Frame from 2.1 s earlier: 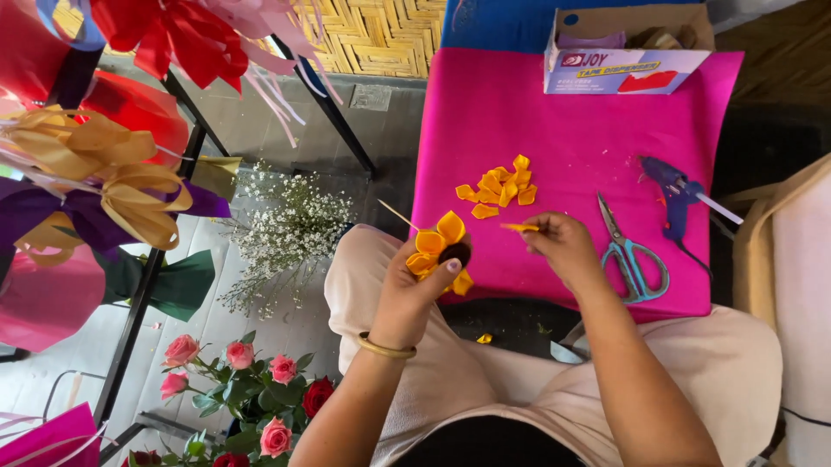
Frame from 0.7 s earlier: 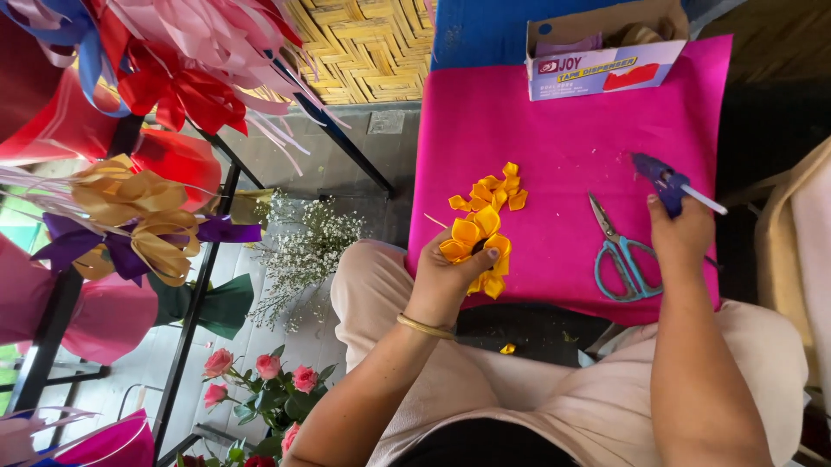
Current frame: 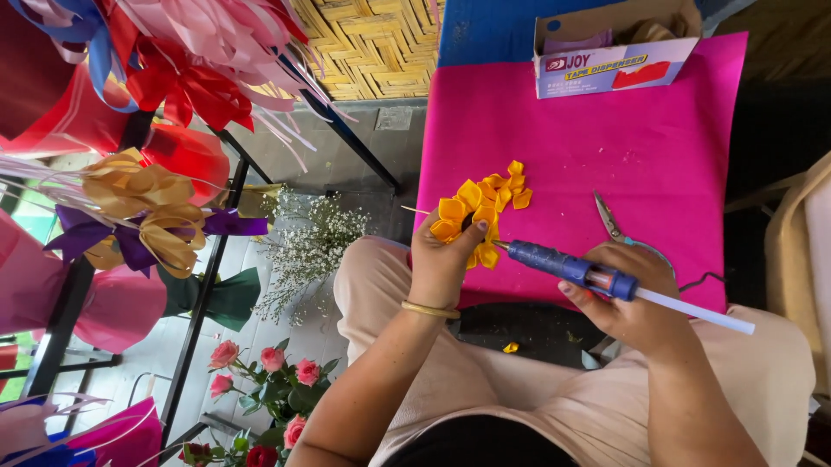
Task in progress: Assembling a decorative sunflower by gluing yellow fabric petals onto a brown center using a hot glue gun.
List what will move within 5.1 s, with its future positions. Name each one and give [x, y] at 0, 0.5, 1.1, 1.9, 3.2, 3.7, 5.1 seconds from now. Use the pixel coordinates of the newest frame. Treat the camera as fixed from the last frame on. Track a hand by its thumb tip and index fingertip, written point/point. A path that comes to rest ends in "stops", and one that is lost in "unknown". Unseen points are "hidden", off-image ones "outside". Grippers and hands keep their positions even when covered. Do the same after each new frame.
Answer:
yellow fabric sunflower with brown center on a stick: [467, 224] [471, 223] [469, 225] [490, 261] [523, 297] [525, 297] [515, 290]
blue hot glue gun: [578, 271] [582, 270] [586, 269] [668, 190] [658, 196] stops
yellow fabric petal: [488, 254] [492, 256] [491, 257] [513, 265] [565, 266] [558, 267] [538, 271]
left hand: [484, 222]/[477, 209] [490, 223]/[482, 207] [486, 223]/[478, 207] [509, 266]/[504, 247] [526, 307]/[516, 290] [531, 308]/[521, 290] [521, 297]/[514, 283]
right hand: [562, 283]/[586, 277] [564, 283]/[593, 280] [568, 283]/[597, 279] [652, 195]/[672, 206] [581, 260]/[587, 260] [564, 264]/[569, 266] [515, 300]/[519, 292]

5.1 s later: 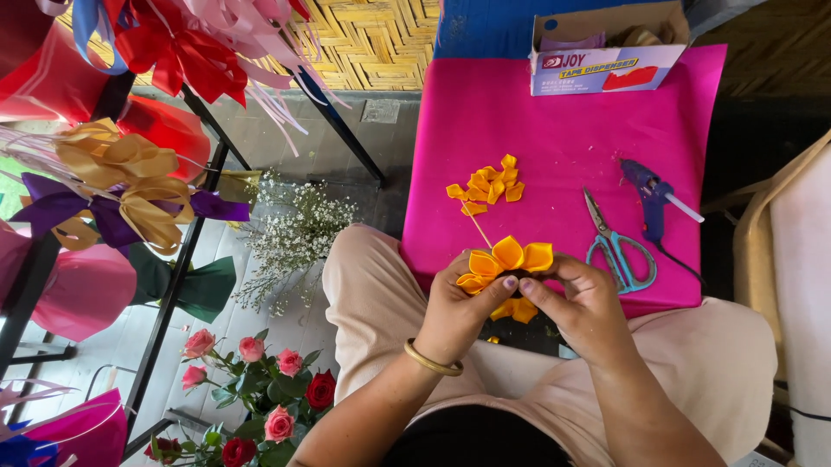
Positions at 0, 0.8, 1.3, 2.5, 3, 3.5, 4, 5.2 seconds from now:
yellow fabric sunflower with brown center on a stick: [514, 275] [515, 278] [516, 278] [516, 275] [503, 269] [509, 276] [449, 252] [408, 254]
left hand: [520, 282]/[513, 269] [520, 281]/[514, 275] [521, 281]/[515, 274] [435, 249]/[510, 258] [424, 242]/[495, 251] [475, 254]/[503, 264] [452, 252]/[446, 241] [415, 255]/[411, 238]
right hand: [515, 284]/[518, 277] [518, 282]/[517, 276] [518, 283]/[520, 279] [529, 278]/[527, 270] [543, 268]/[531, 256] [526, 280]/[521, 264] [565, 235]/[562, 227] [486, 211]/[488, 203]

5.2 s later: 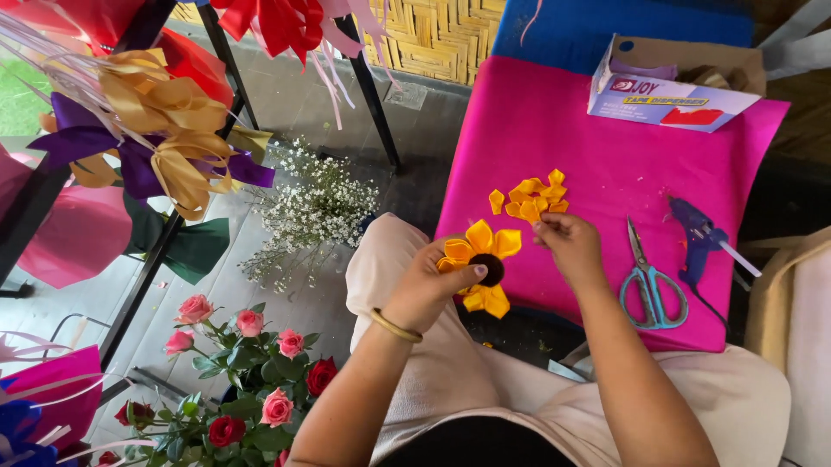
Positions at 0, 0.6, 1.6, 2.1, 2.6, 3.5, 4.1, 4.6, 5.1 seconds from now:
yellow fabric sunflower with brown center on a stick: [484, 269] [521, 290] [537, 282] [541, 284] [539, 285] [549, 307] [567, 331] [556, 288] [566, 290]
blue hot glue gun: [699, 230] [699, 230] [690, 312] [675, 312] [685, 312] [693, 221] stops
yellow fabric petal: [538, 226] [553, 270] [572, 261] [575, 263] [574, 264] [587, 292] [606, 322] [625, 266] [608, 271]
left hand: [495, 271]/[488, 251] [515, 287]/[526, 274] [532, 278]/[542, 267] [534, 281]/[544, 270] [533, 281]/[545, 269] [546, 306]/[555, 290] [565, 329]/[582, 313] [565, 295]/[561, 282] [576, 293]/[570, 289]
right hand: [537, 229]/[539, 220] [654, 269]/[663, 280] [665, 323]/[681, 322] [652, 322]/[675, 322] [660, 323]/[687, 330] [673, 226]/[689, 236] [604, 301]/[587, 275] [626, 278]/[629, 266] [596, 281]/[598, 272]

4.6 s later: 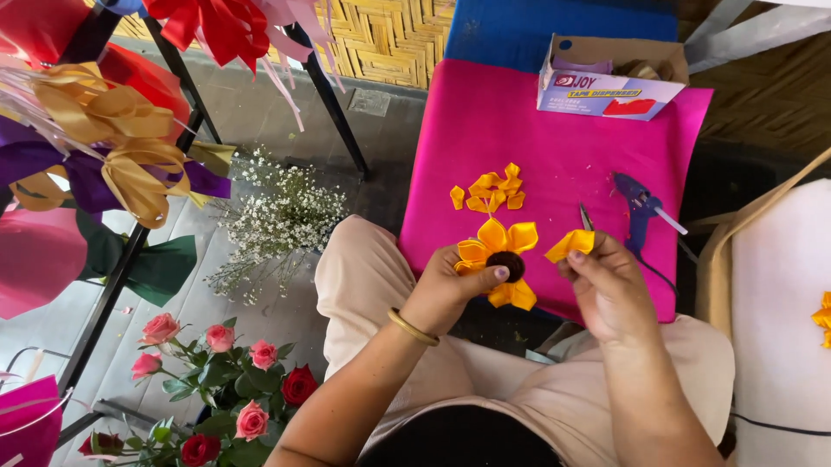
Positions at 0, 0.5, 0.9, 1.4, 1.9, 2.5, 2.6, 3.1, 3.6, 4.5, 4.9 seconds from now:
yellow fabric sunflower with brown center on a stick: [504, 266] [515, 268] [513, 268] [512, 269] [515, 272] [517, 270] [516, 270] [522, 258] [510, 268] [427, 221] [445, 213]
yellow fabric petal: [571, 244] [553, 248] [549, 250] [545, 253] [549, 261] [550, 259] [549, 259] hidden hidden hidden hidden
left hand: [512, 272]/[509, 261] [521, 269]/[516, 266] [521, 269]/[515, 260] [522, 269]/[513, 264] [529, 268]/[521, 261] [525, 263]/[520, 254] [526, 263]/[520, 254] [482, 235]/[520, 242] [467, 238]/[513, 240] [437, 215]/[431, 206] [435, 199]/[446, 197]
right hand: [573, 255]/[575, 244] [543, 258]/[544, 250] [541, 260]/[538, 248] [530, 271]/[534, 245] [524, 274]/[532, 253] [526, 268]/[535, 252] [527, 269]/[535, 251] [535, 269]/[542, 246] [520, 270]/[527, 254] [499, 206]/[507, 198] [503, 199]/[509, 195]

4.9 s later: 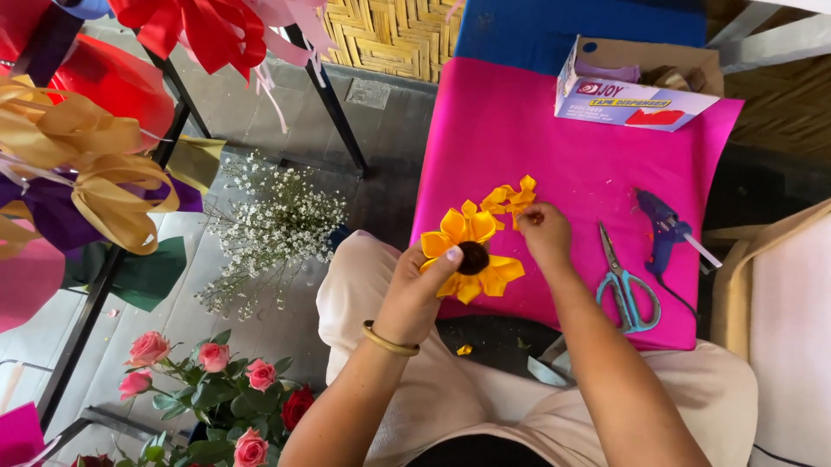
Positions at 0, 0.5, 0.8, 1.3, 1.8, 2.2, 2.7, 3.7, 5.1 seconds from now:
yellow fabric sunflower with brown center on a stick: [470, 257] [520, 313] [528, 317] [531, 331] [527, 314] [527, 319] [533, 319] [536, 340] [572, 335]
blue hot glue gun: [665, 224] [665, 224] [665, 224] [658, 223] [693, 337] [682, 338] [684, 343] [676, 218] [702, 249]
yellow fabric petal: [519, 214] [562, 267] [574, 273] [582, 280] [575, 265] [577, 270] [582, 269] [589, 289] [630, 312]
left hand: [461, 246]/[469, 235] [527, 298]/[537, 291] [533, 298]/[544, 301] [533, 308]/[550, 310] [516, 281]/[551, 278] [517, 287]/[548, 285] [521, 287]/[547, 295] [532, 302]/[570, 304] [585, 350]/[578, 319]
right hand: [518, 217]/[524, 212] [564, 262]/[569, 260] [600, 257]/[593, 263] [638, 229]/[653, 228] [670, 348]/[672, 336] [660, 350]/[670, 345] [662, 355]/[673, 349] [663, 224]/[668, 225] [631, 309]/[629, 332]

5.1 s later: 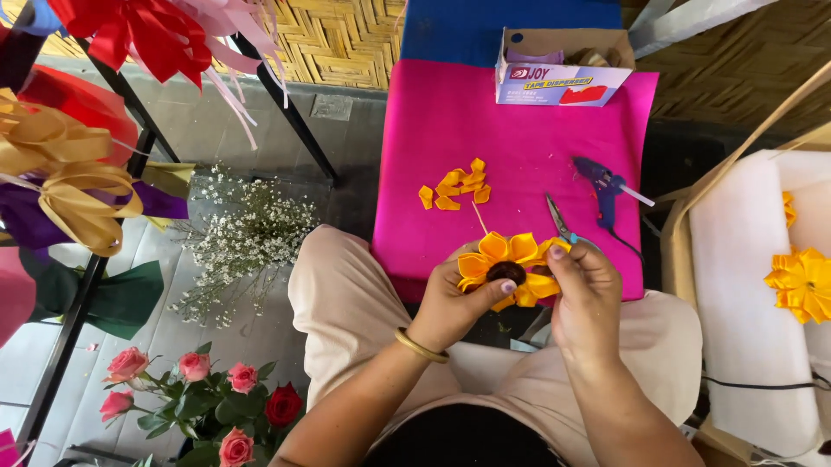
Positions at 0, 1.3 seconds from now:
yellow fabric petal: [554, 248] [537, 262]
right hand: [554, 245]/[557, 266] [517, 274]/[520, 261]

